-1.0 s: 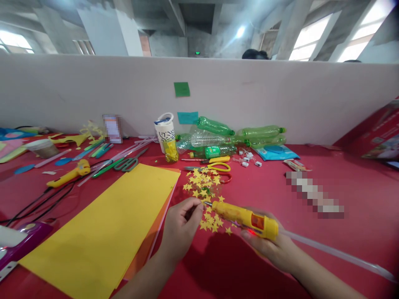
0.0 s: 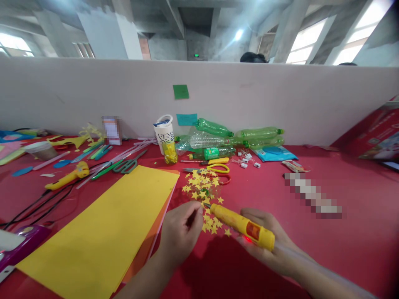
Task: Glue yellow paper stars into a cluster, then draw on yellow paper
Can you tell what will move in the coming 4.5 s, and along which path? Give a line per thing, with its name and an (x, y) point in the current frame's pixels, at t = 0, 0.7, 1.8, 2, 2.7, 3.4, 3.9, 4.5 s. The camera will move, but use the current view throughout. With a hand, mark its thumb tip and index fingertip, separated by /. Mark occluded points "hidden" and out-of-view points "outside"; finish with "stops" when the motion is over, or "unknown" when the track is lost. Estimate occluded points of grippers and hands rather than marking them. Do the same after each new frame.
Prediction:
small yellow paper star: (203, 206) (217, 218) (223, 227) (225, 230) (221, 197) (223, 198) (212, 201) (209, 199)
left hand: (201, 211)/(204, 219) (215, 217)/(218, 229) (220, 231)/(220, 238) (220, 232)/(221, 238) (209, 209)/(209, 197) (207, 199)/(204, 189) (204, 203)/(209, 197) (204, 202)/(209, 197)

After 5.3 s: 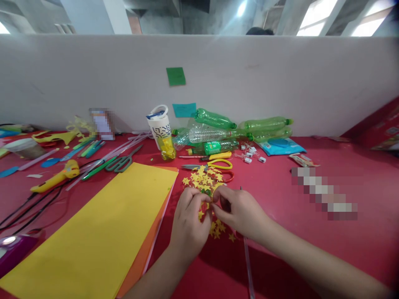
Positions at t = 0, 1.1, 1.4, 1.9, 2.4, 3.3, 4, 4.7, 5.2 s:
yellow hot glue gun: (245, 217) (245, 217) (245, 217) (245, 217) (245, 217) (245, 215) (255, 229) (251, 227) (250, 227)
small yellow paper star: hidden hidden hidden (221, 226) (227, 228) (213, 220) (203, 211) stops
left hand: (204, 208)/(211, 202) (196, 211)/(207, 198) (195, 209)/(198, 200) (218, 233)/(213, 248) (228, 230)/(225, 247) (211, 223)/(209, 238) (202, 214)/(203, 224) stops
right hand: (215, 205)/(218, 204) (238, 203)/(243, 212) (238, 216)/(236, 218) (227, 226)/(232, 233) (234, 238)/(230, 238) (271, 231)/(261, 224) (247, 246)/(240, 228) (243, 245)/(242, 241) (244, 244)/(243, 241)

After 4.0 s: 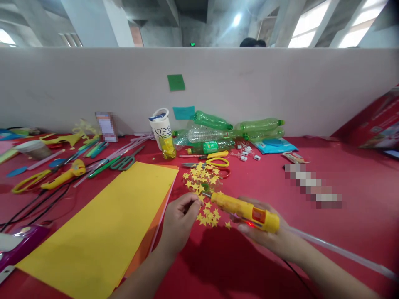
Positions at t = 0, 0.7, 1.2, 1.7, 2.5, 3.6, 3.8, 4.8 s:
yellow hot glue gun: (246, 213) (243, 212) (243, 212) (243, 217) (238, 209) stops
small yellow paper star: (201, 199) (202, 199) (201, 198) (203, 201) (216, 213) (220, 193) (219, 192) (215, 196)
left hand: (200, 201)/(201, 210) (200, 201)/(201, 211) (199, 202)/(201, 210) (199, 205)/(202, 213) (213, 214)/(214, 223) (214, 217)/(206, 193) (216, 219)/(207, 193) (217, 212)/(214, 198)
right hand: (238, 225)/(233, 212) (236, 225)/(235, 223) (237, 225)/(236, 224) (237, 225)/(246, 230) (240, 213)/(235, 211) (229, 194)/(225, 196) (225, 197)/(222, 198) (221, 198)/(220, 200)

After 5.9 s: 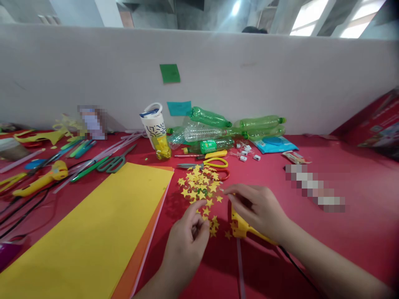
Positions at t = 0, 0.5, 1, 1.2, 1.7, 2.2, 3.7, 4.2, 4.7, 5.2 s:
yellow hot glue gun: (238, 219) (238, 219) (238, 219) (238, 219) (238, 219) (238, 219) (256, 222) (248, 224) stops
small yellow paper star: hidden hidden hidden hidden hidden (222, 228) (205, 211) stops
left hand: (207, 221)/(208, 203) (206, 227)/(212, 214) (199, 219)/(196, 228) (207, 231)/(212, 230) (211, 230)/(212, 237) (224, 229)/(221, 246) (204, 215)/(204, 225) stops
right hand: (233, 198)/(224, 196) (241, 210)/(234, 210) (265, 227)/(260, 225) (252, 222)/(250, 222) (229, 236)/(232, 240) (230, 233)/(226, 235) (249, 239)/(245, 226) (241, 240)/(239, 235) stops

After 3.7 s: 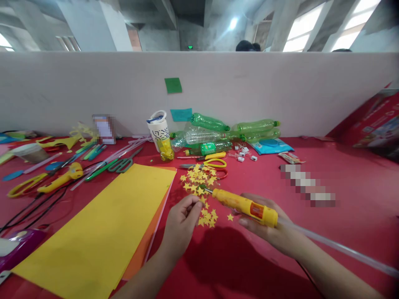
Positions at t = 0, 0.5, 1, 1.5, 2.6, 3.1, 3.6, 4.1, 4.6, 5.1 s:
yellow hot glue gun: (247, 208) (240, 211) (240, 210) (240, 210) (248, 201) (239, 207) stops
small yellow paper star: (203, 200) (202, 200) (202, 200) (201, 200) (211, 208) (216, 215) (217, 225) (222, 196) (217, 206) (212, 205)
left hand: (202, 203)/(202, 212) (202, 201)/(202, 211) (202, 202)/(203, 210) (201, 202)/(203, 210) (209, 210)/(211, 218) (214, 218)/(216, 227) (214, 226)/(214, 234) (210, 217)/(212, 200) (209, 218)/(206, 194) (206, 206)/(209, 206)
right hand: (239, 220)/(237, 211) (233, 222)/(232, 220) (234, 222)/(233, 220) (234, 221)/(233, 221) (259, 209)/(256, 208) (236, 216)/(230, 213) (223, 226)/(219, 226) (227, 197)/(226, 199) (225, 207)/(222, 209) (219, 204)/(218, 208)

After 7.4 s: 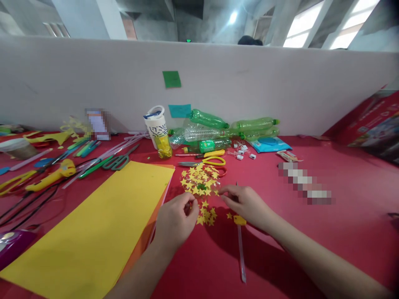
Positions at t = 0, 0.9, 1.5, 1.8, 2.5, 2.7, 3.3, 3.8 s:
yellow hot glue gun: (239, 208) (239, 208) (239, 208) (239, 208) (239, 208) (237, 207) (233, 215) (247, 210)
left hand: (195, 203)/(194, 210) (206, 213)/(204, 222) (215, 212)/(214, 223) (220, 217)/(217, 231) (218, 214)/(217, 226) (214, 209)/(213, 220) (227, 224)/(227, 234) (223, 221)/(217, 240)
right hand: (226, 197)/(219, 196) (220, 218)/(223, 224) (223, 221)/(224, 225) (225, 217)/(222, 213) (255, 218)/(255, 211) (261, 221)/(254, 214) (231, 227)/(237, 223) (236, 217)/(244, 214)

